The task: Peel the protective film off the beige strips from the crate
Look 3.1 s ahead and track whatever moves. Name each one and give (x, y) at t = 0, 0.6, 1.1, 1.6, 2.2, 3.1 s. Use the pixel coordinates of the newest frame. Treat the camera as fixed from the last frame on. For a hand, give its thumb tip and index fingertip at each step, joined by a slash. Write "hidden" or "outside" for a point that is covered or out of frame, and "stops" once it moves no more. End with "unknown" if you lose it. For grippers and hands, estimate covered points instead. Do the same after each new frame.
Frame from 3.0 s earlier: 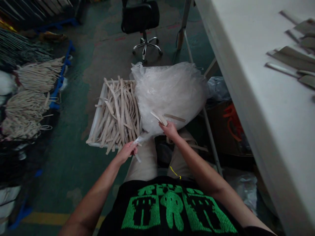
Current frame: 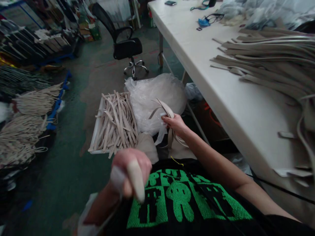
bunch of beige strips: (168, 111) (158, 107) (158, 104) (159, 105) (169, 116) (160, 129)
clear plastic film sleeve: (117, 178) (159, 135) (160, 136) (157, 137) (141, 138) (139, 138)
left hand: (121, 178)/(132, 180) (162, 145)/(157, 148) (163, 151)/(158, 153) (161, 148)/(156, 155) (141, 132)/(141, 137) (146, 133)/(144, 138)
right hand: (160, 117)/(164, 119) (151, 112)/(153, 112) (152, 109)/(153, 110) (153, 109)/(154, 110) (167, 118)/(161, 124) (158, 137)/(159, 138)

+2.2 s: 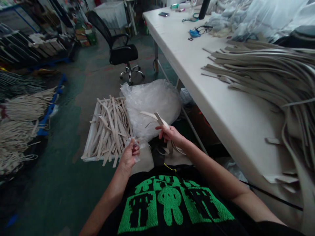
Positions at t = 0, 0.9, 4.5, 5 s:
bunch of beige strips: (162, 123) (153, 136) (147, 137) (150, 140)
beige strip: hidden (147, 137) (138, 141) (138, 146)
clear plastic film sleeve: (135, 146) (132, 146) (122, 149) (113, 171)
left hand: (135, 139)/(135, 144) (139, 140)/(138, 145) (133, 145)/(131, 150) (135, 148)/(137, 151)
right hand: (160, 125)/(155, 130) (151, 144)/(153, 145) (148, 144)/(150, 145) (155, 146)/(158, 148)

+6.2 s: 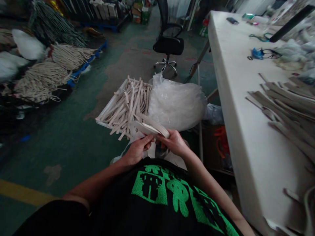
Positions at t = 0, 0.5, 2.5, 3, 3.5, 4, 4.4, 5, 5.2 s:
bunch of beige strips: (160, 129) (157, 130) (182, 119) (188, 115) (184, 125) (150, 129) (160, 120) (155, 128) (159, 129)
beige strip: (149, 130) (164, 149) (164, 140) (167, 129) (144, 134) (130, 112) (132, 98) hidden hidden
clear plastic film sleeve: (132, 141) (138, 144) (143, 135) (136, 139) (132, 135) (129, 111) hidden hidden hidden
clear plastic film sleeve: hidden hidden hidden hidden (114, 129) (109, 85) (127, 116) (132, 135) (137, 130)
left hand: (152, 135)/(152, 142) (158, 144)/(158, 152) (170, 137)/(166, 134) (157, 140)/(153, 142) (127, 123)/(124, 128) (118, 77)/(122, 81) (136, 105)/(143, 108) (146, 119)/(152, 118) (142, 118)/(151, 120)
right hand: (157, 135)/(158, 138) (152, 139)/(152, 137) (170, 130)/(169, 128) (178, 119)/(182, 127) (176, 126)/(178, 129) (149, 134)/(150, 134) (154, 122)/(150, 125) (149, 134)/(153, 134) (152, 134)/(155, 136)

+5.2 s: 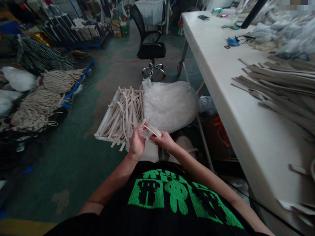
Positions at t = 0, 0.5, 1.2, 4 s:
bunch of beige strips: (155, 132) (154, 130) (160, 129) (161, 125)
left hand: (135, 126)/(144, 125) (153, 140)/(152, 141) (134, 127)/(135, 132) (146, 134)/(147, 133)
right hand: (149, 138)/(152, 140) (150, 137)/(154, 140) (155, 136)/(159, 139) (158, 135)/(166, 142)

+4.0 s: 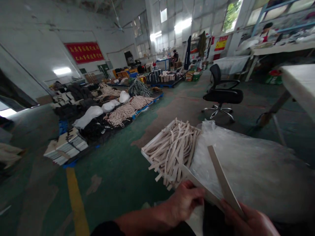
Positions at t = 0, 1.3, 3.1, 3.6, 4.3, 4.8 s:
bunch of beige strips: (228, 190) (245, 205) (235, 194) (253, 194) (299, 207) (262, 215)
beige strip: (204, 189) (208, 197) (212, 183) (208, 228) (217, 209) (165, 181)
clear plastic film sleeve: (190, 180) (184, 173) hidden (189, 219) (193, 207) (165, 181)
left hand: (205, 190)/(203, 187) (205, 193)/(197, 191) unknown
right hand: (220, 201)/(229, 223) (232, 218)/outside (216, 195)/(211, 203) (230, 203)/(228, 206) (259, 205)/(268, 223) (254, 215)/(241, 213)

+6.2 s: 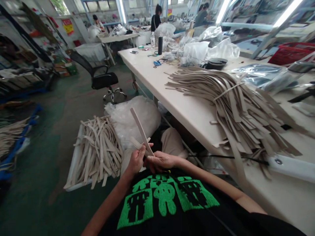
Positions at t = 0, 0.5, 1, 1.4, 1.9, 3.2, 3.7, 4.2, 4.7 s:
bunch of beige strips: (145, 140) (165, 134) (170, 132) (167, 133) (164, 134) (143, 140) (139, 135) (146, 135) (138, 147)
clear plastic film sleeve: hidden hidden hidden hidden hidden (134, 155) (135, 152) (80, 158) (115, 155)
left hand: (147, 146)/(153, 146) (129, 150)/(146, 154) (136, 157)/(141, 162) (126, 145)/(125, 149) unknown
right hand: (149, 157)/(147, 170) (161, 136)/(161, 141) (166, 131)/(167, 135) (164, 132)/(164, 137) (161, 131)/(162, 138) (135, 147)/(139, 149) (134, 143)/(137, 146) (144, 138)/(144, 142) (139, 153)/(142, 160)

